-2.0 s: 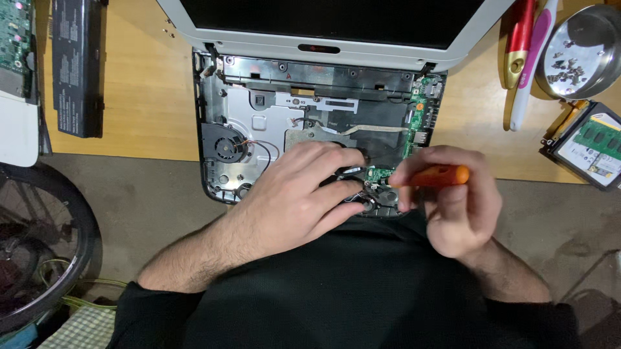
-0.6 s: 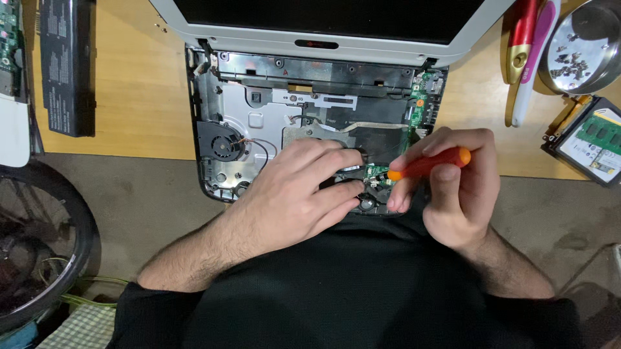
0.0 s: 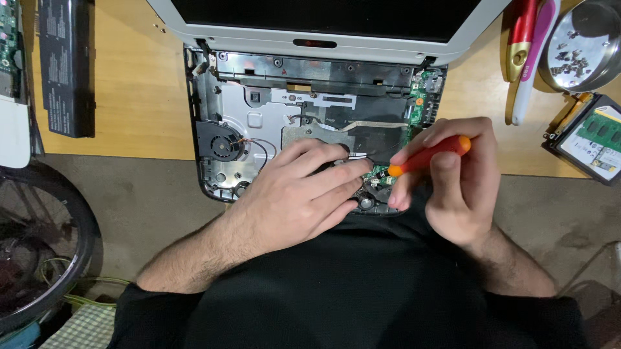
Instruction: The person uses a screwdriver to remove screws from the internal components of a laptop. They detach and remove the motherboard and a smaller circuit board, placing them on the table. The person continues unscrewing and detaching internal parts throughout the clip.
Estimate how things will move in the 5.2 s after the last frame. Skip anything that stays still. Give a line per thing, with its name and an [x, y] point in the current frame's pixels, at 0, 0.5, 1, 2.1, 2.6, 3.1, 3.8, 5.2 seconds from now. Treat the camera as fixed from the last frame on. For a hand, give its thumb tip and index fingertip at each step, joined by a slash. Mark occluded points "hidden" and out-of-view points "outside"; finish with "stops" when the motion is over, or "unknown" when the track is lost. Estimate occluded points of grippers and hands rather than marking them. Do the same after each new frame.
red and orange screwdriver: [419, 161] [422, 159] [432, 160] [430, 163] [450, 169] [525, 155] [490, 76] [476, 68]
left hand: [359, 200]/[360, 181] [361, 201]/[360, 181] [368, 202]/[363, 182] [160, 33]/[136, 27] [358, 182]/[372, 177] [372, 200]/[374, 181] [403, 211]/[419, 132] [405, 216]/[421, 132]
right hand: [447, 153]/[434, 143] [449, 147]/[435, 139] [477, 145]/[451, 140] [473, 154]/[451, 146] [506, 161]/[474, 153] [549, 160]/[549, 137] [477, 77]/[510, 58] [476, 71]/[482, 53]

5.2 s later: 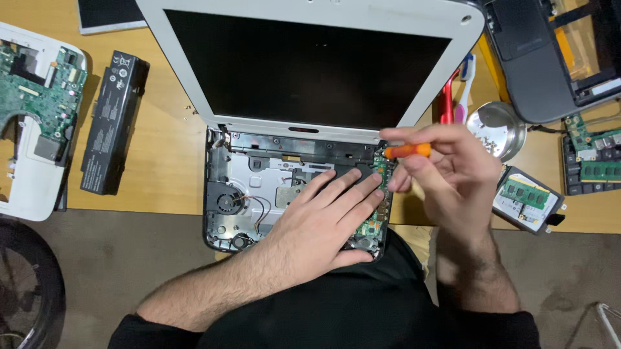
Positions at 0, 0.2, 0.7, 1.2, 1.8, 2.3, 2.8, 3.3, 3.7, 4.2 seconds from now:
red and orange screwdriver: [405, 151] [404, 154] [404, 150] [405, 152] [406, 152] [423, 152] [417, 150] [411, 153] [403, 149] [402, 147]
right hand: [404, 153]/[407, 142] [416, 164]/[424, 129] [423, 144]/[400, 133] [401, 154]/[420, 148] [403, 152]/[416, 144] [438, 151]/[430, 140] [430, 152]/[419, 138] [425, 153]/[414, 140] [415, 151]/[419, 109] [405, 148]/[405, 132]

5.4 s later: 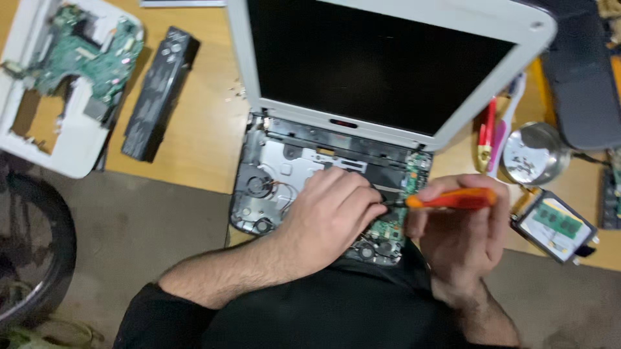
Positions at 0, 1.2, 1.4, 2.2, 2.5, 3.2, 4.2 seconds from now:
red and orange screwdriver: [441, 200] [477, 209] [480, 220] [488, 222] [484, 218] [460, 214] [445, 232]
small green L-shaped circuit board: [408, 192] [408, 192] [408, 192] [410, 199] [416, 207] [376, 224] [402, 249]
left hand: [386, 213]/[376, 200] [341, 224]/[333, 206] [383, 244]/[384, 216] [399, 243]/[392, 226] [401, 252]/[403, 234] [395, 226]/[392, 220] [365, 213]/[378, 205]
right hand: [480, 207]/[462, 184] [525, 204]/[497, 192] [524, 217]/[497, 202] [526, 217]/[499, 204] [522, 214]/[494, 201] [501, 218]/[481, 202] [433, 243]/[452, 221]

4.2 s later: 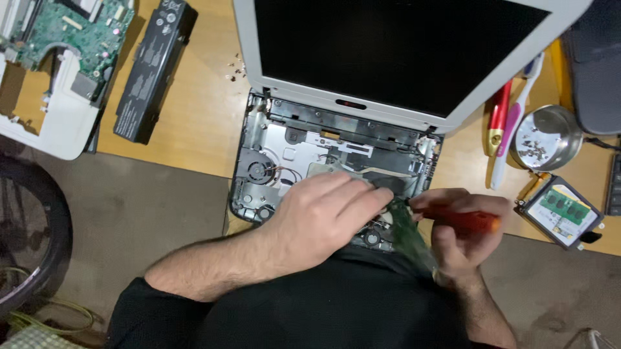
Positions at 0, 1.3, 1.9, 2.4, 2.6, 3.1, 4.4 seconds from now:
red and orange screwdriver: [454, 218] [422, 222] [416, 218] [416, 219] [416, 219] [405, 213] [473, 201]
small green L-shaped circuit board: [408, 236] [380, 221] [392, 213] [392, 213] [393, 213] [392, 209] [396, 204]
short black cable with white connectors: hidden [364, 210] [365, 211] [367, 211] [367, 211] [365, 208] [371, 199]
left hand: [372, 199]/[386, 190] [368, 197]/[365, 191] [371, 198]/[365, 192] [366, 194]/[366, 192] [364, 194]/[365, 194] [365, 189]/[363, 188] [369, 187]/[363, 189]
right hand: [442, 230]/[461, 207] [375, 216]/[389, 197] [382, 199]/[387, 197] [381, 197]/[387, 197] [383, 197]/[387, 197] [385, 190]/[386, 192] [464, 199]/[459, 198]

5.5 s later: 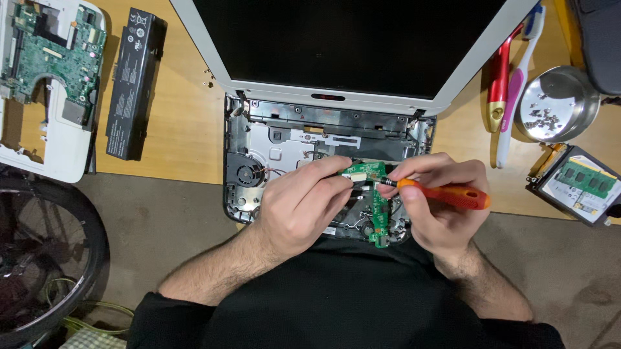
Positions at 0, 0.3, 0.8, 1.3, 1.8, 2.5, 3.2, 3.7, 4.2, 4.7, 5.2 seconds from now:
red and orange screwdriver: [433, 192] [430, 193] [431, 195] [437, 193] [426, 201] [427, 199] [452, 192] [448, 190] [443, 189] [460, 191] [466, 190]
small green L-shaped circuit board: [379, 195] [379, 195] [379, 196] [377, 191] [376, 188] [376, 188] [375, 194] [184, 108] [97, 88] [94, 92] [94, 92]
short black cable with white connectors: [356, 187] [356, 188] [356, 189] [349, 183] [197, 103] [140, 96] [82, 88] stops
left hand: [351, 181]/[350, 183] [352, 181]/[350, 183] [354, 182]/[351, 182] [340, 179]/[340, 181] [180, 105]/[182, 104] [103, 59]/[72, 39] [338, 171]/[358, 162] [160, 158]/[170, 157] [63, 126]/[66, 122] [102, 120]/[84, 107] [255, 151]/[240, 128]
right hand: [409, 181]/[428, 177] [403, 186]/[420, 181] [401, 186]/[421, 186] [410, 184]/[429, 183] [401, 188]/[417, 187] [402, 184]/[419, 185] [438, 184]/[453, 178] [441, 179]/[443, 177] [434, 179]/[443, 174] [430, 189]/[459, 187] [437, 184]/[443, 177]

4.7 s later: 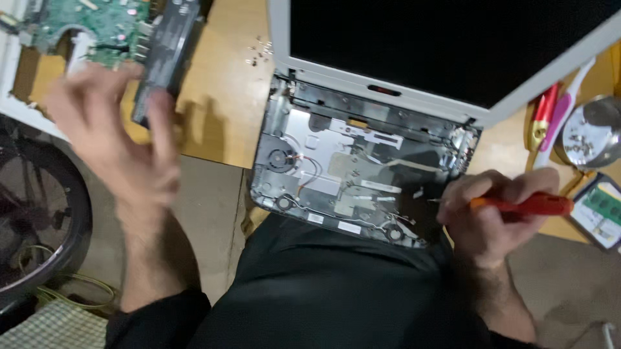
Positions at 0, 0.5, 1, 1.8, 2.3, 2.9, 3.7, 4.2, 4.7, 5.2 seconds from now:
red and orange screwdriver: [509, 205] [520, 205] [436, 173] [370, 119] [370, 129] [355, 148] [347, 150] [350, 158] [352, 145] [358, 141]
left hand: [151, 84]/[132, 67] [301, 139]/[289, 112] [275, 145]/[275, 112] [302, 177]/[306, 173] [323, 192]/[320, 161] [336, 190]/[328, 163] [337, 191]/[329, 163] [336, 191]/[327, 162] [325, 163]/[319, 152] [332, 165]/[323, 155]
right hand: [477, 199]/[510, 201] [489, 195]/[494, 188] [400, 183]/[440, 150] [357, 132]/[382, 91] [355, 148]/[385, 106] [348, 169]/[358, 134] [362, 151]/[340, 145] [353, 181]/[344, 141] [363, 145]/[338, 135] [356, 155]/[357, 127]

